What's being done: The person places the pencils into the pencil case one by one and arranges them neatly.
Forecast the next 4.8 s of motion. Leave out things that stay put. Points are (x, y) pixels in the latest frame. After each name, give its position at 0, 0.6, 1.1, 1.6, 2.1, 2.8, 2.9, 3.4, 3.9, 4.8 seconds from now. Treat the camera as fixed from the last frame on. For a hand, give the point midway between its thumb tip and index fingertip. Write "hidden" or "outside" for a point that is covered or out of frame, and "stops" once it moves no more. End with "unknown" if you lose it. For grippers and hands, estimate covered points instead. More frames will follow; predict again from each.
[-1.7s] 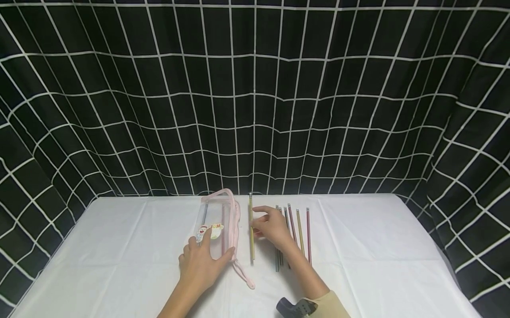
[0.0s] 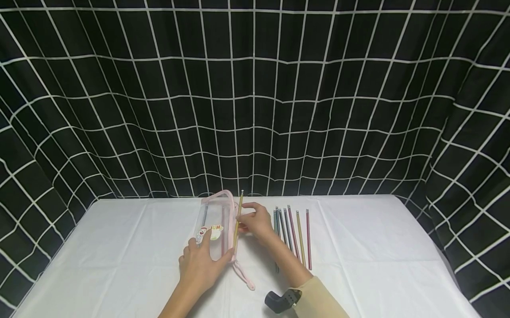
yellow pencil: (238, 223) (233, 223) (228, 223) (224, 229) hidden hidden hidden hidden hidden hidden
right hand: (252, 207) (249, 209) (245, 210) (244, 213) (244, 215) (246, 213) (247, 213) (255, 212) (264, 211) (279, 209)

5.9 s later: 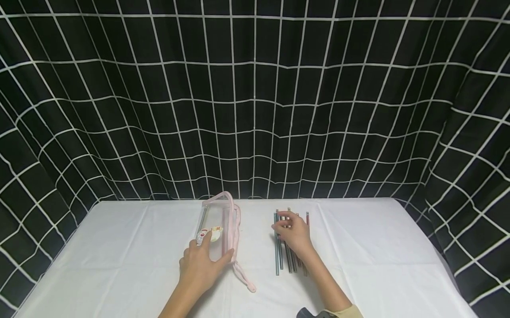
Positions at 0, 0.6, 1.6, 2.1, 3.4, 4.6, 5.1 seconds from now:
teal pencil: (276, 244) (274, 243) (269, 245) (267, 245) (267, 244) (261, 235) (257, 235)
right hand: (285, 214) (282, 216) (276, 223) (273, 228) (275, 227) (269, 222) (268, 220)

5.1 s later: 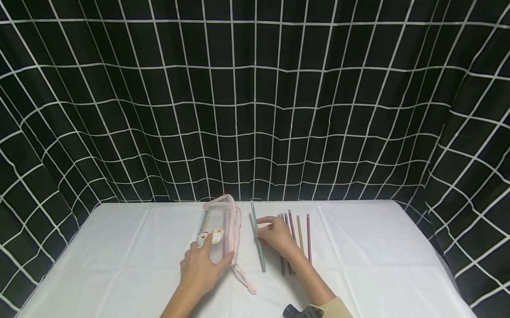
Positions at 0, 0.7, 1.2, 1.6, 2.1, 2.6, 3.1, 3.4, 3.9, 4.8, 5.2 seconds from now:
teal pencil: (257, 237) (246, 231) (241, 229) (237, 228) (231, 230) hidden hidden hidden hidden hidden hidden
right hand: (268, 222) (259, 217) (254, 214) (250, 214) (247, 214) (243, 215) (245, 218) (247, 218) (257, 219) (278, 216) (284, 217)

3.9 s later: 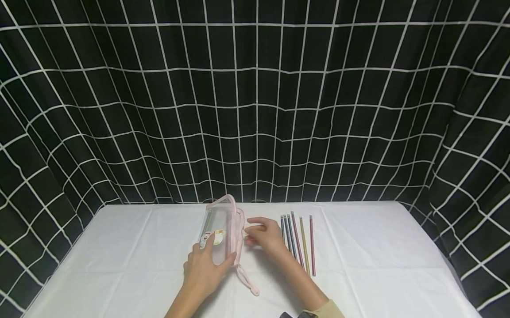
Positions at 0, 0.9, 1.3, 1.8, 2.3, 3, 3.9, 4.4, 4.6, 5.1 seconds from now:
dark gray pencil: (284, 246) (284, 246) (284, 246) (283, 246) (280, 246) (273, 246) (273, 246) (273, 247) (272, 247) (268, 246)
right hand: (260, 221) (281, 217) (286, 219) (286, 219) (285, 222) (279, 227) (281, 227) (281, 228) (280, 227) (277, 227)

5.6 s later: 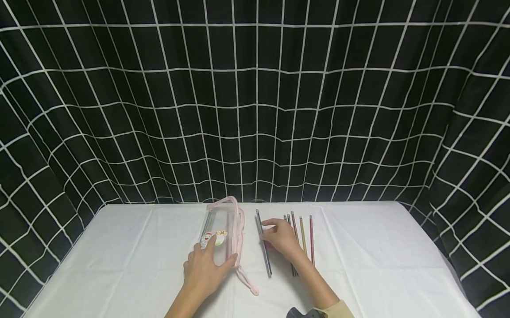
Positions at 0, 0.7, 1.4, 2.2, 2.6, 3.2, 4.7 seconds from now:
dark gray pencil: (264, 243) (256, 237) (249, 234) (244, 231) (242, 228) (237, 229) (225, 236)
right hand: (273, 224) (267, 221) (260, 219) (255, 216) (255, 212) (252, 214) (245, 216)

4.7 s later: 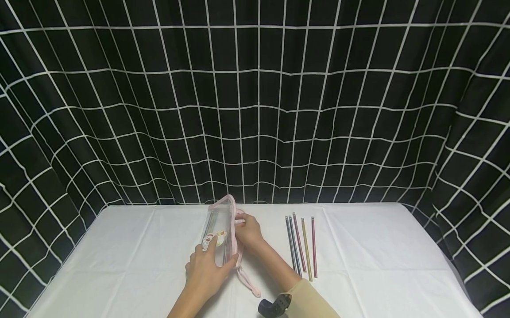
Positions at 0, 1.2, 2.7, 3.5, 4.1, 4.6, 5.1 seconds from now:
right hand: (246, 217) (254, 223) (273, 218) (288, 215) (294, 216) (291, 219) (289, 223)

